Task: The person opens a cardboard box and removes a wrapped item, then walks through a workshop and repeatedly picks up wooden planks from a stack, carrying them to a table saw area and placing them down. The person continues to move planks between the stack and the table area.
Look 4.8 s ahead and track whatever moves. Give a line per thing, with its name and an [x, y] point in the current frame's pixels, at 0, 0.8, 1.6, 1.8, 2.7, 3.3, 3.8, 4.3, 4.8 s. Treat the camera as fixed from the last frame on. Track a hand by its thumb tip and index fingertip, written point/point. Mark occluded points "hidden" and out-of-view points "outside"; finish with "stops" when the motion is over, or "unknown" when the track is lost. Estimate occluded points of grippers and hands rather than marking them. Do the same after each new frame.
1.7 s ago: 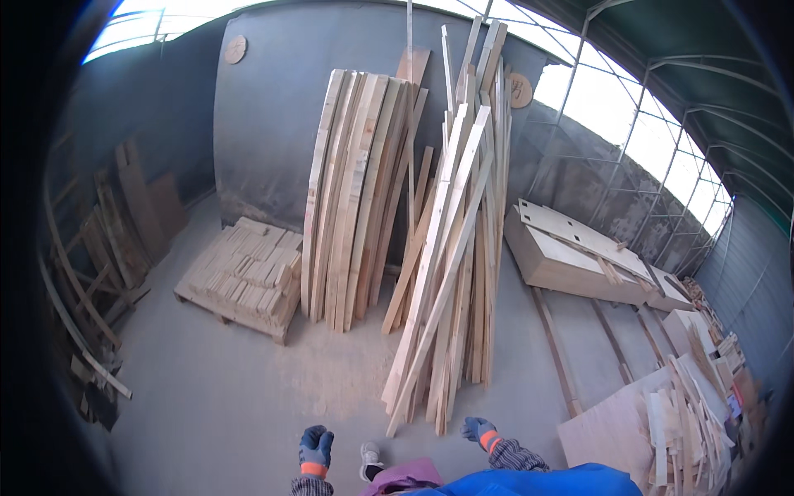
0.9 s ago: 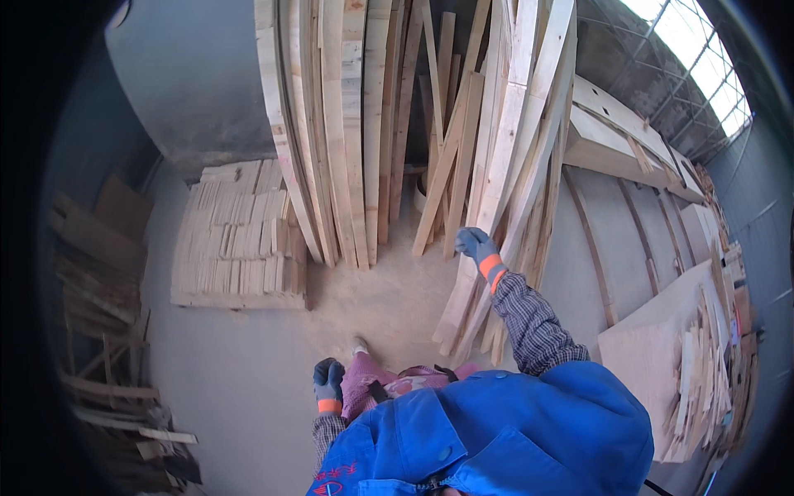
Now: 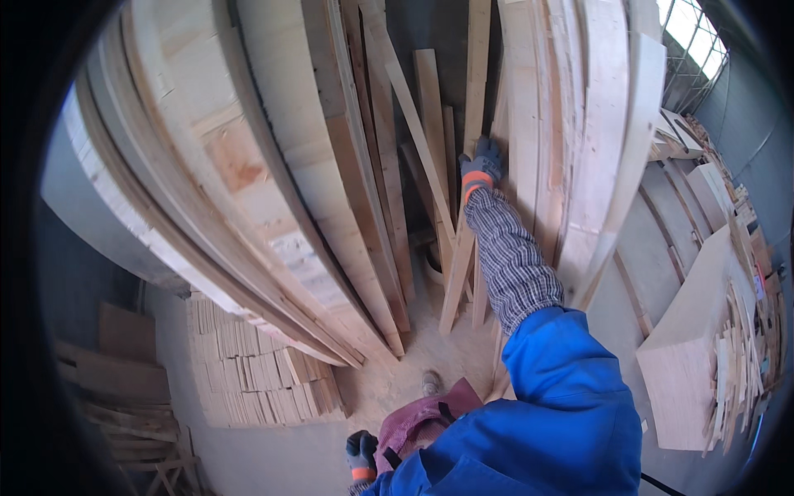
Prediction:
bundle of short wooden planks: [464, 242] [452, 244] [450, 412] [459, 434] outside hidden hidden hidden hidden
left hand: [364, 436]/[364, 434] [375, 393]/[374, 390] [468, 417]/[471, 398] [477, 445]/[484, 428] outside unknown
right hand: [463, 157]/[483, 138] [445, 199]/[456, 182] [446, 430]/[460, 423] [455, 457]/[476, 451] unknown

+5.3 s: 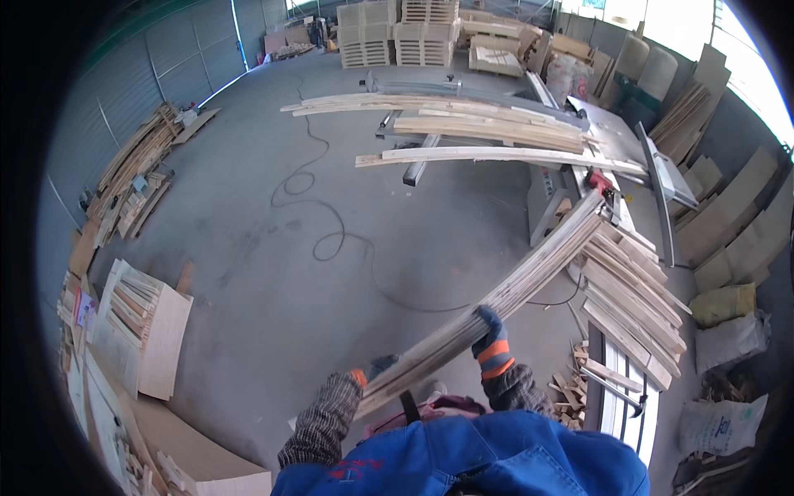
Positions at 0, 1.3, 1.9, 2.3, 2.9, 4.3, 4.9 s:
bundle of short wooden planks: [478, 320] [511, 108] [530, 107] [528, 118] [563, 124] hidden hidden
long flat pale plank: [496, 154] [496, 154] [540, 160] [538, 162] [538, 162] hidden hidden
left hand: [399, 361]/[404, 357] [472, 132]/[468, 129] [495, 138]/[495, 121] [494, 139]/[495, 124] [513, 222]/[524, 221] outside outside
right hand: [484, 310]/[480, 307] [528, 148]/[524, 148] [544, 152]/[545, 156] [553, 191]/[553, 196] [477, 329]/[476, 327] [345, 486]/[349, 482] unknown

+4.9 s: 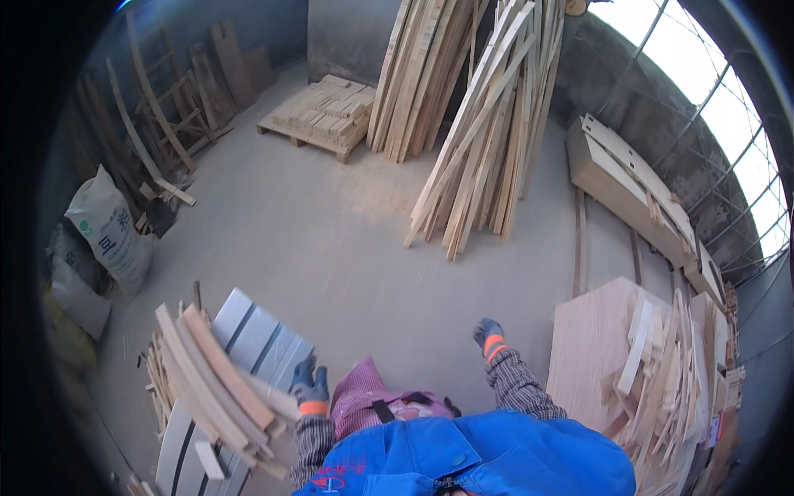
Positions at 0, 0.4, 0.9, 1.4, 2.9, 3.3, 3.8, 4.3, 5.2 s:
long thin wooden strip: hidden [454, 23] [454, 23] [454, 23] [478, 4] [478, 10] [461, 14] [449, 8] [404, 141]
left hand: [321, 371]/[312, 360] [320, 261]/[314, 255] [333, 178]/[329, 175] [354, 129]/[350, 127] [399, 76]/[396, 79] [402, 78]/[402, 79] [395, 65]/[396, 66] [410, 75]/[417, 73] [404, 168]/[415, 173]
right hand: [485, 319]/[482, 319] [459, 237]/[457, 240] [454, 155]/[453, 158] [450, 94]/[449, 95] [478, 63]/[480, 65] [485, 49]/[486, 50] [481, 19]/[481, 21] [479, 23]/[478, 25] [401, 259]/[416, 241]

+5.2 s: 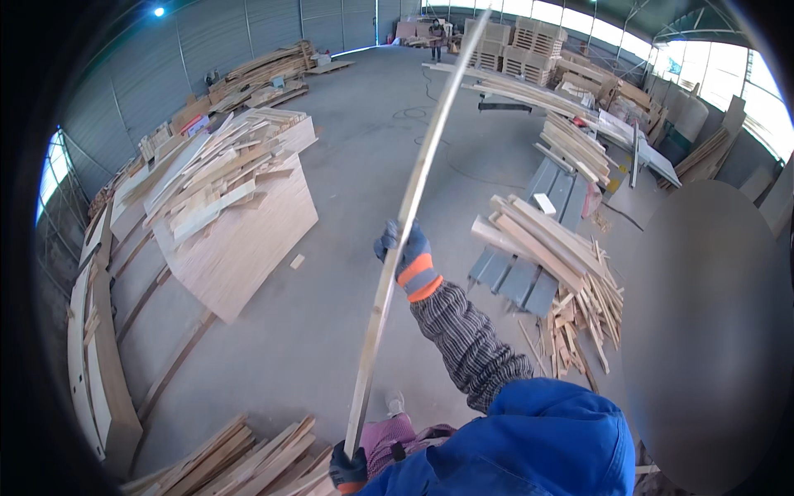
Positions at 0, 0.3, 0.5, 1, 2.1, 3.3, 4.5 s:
long thin wooden strip: [402, 229] [435, 182] [463, 179] [553, 202] [539, 214] [617, 271] hidden
left hand: [360, 449]/[344, 443] [328, 385]/[313, 380] [326, 354]/[312, 347] [369, 278]/[362, 268] [473, 189]/[474, 177] [529, 209]/[532, 191] outside
right hand: [409, 217]/[395, 227] [427, 200]/[418, 206] [452, 197]/[444, 200] [543, 209]/[540, 208] [598, 247]/[590, 243] [479, 461]/[478, 455] unknown

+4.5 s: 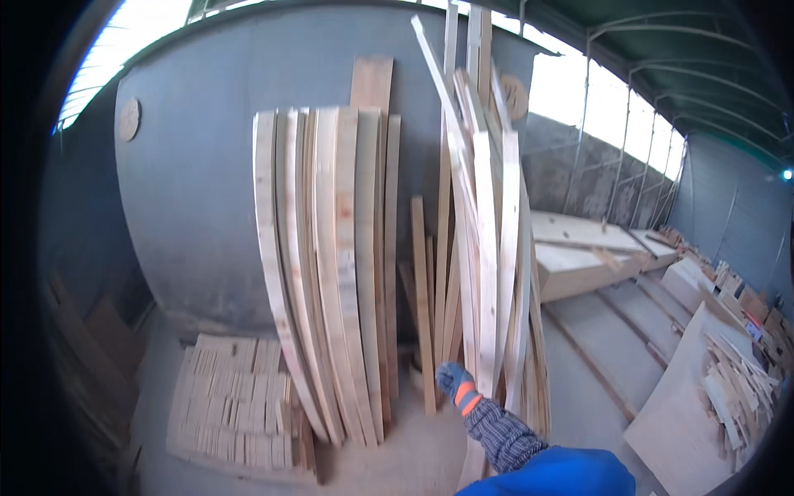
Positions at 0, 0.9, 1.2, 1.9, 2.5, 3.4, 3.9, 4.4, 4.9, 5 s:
tall narrow wooden plank: [444, 198] [444, 198] [444, 198] [444, 198] [444, 198] [444, 198] [434, 157] [441, 158] [417, 167] [416, 141]
left hand: outside [406, 321]/[395, 304] [440, 246]/[431, 241] [458, 211]/[452, 202] [462, 211]/[449, 196] [453, 205]/[448, 197] [441, 196]/[429, 191] [441, 197]/[428, 192] [427, 198]/[413, 196] [428, 200]/[414, 198]
right hand: [448, 367]/[442, 367] [452, 214]/[451, 192] [484, 216]/[496, 191] [486, 225]/[509, 202] [491, 227]/[515, 207] [496, 226]/[518, 208] [493, 225]/[513, 205] [492, 227]/[511, 207] [485, 222]/[501, 204] [478, 225]/[493, 206]

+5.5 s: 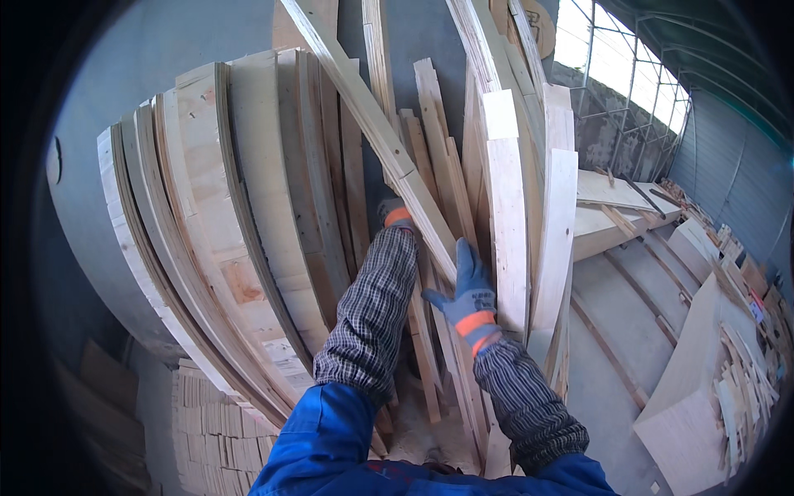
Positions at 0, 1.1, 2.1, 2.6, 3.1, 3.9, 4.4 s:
tall narrow wooden plank: [382, 93] [381, 105] [387, 178] [400, 232] [400, 232] hidden hidden
long pale jointed plank: [407, 180] [426, 135] [447, 182] [442, 212] [437, 210] [454, 295] [647, 433]
medium pale wooden plank: hidden [439, 230] [427, 240] [428, 238] [421, 224] [456, 299] [456, 273]
left hand: [422, 196]/[399, 193] [407, 187]/[386, 181] [389, 223]/[381, 221] [446, 250]/[429, 236] [456, 251]/[446, 241] [435, 240]/[441, 240] [453, 231]/[435, 226]
right hand: [430, 290]/[460, 241] [458, 260]/[489, 239] [456, 257]/[488, 231] [452, 259]/[476, 237] [446, 286]/[463, 258] [468, 373]/[492, 357] [645, 406]/[676, 374]

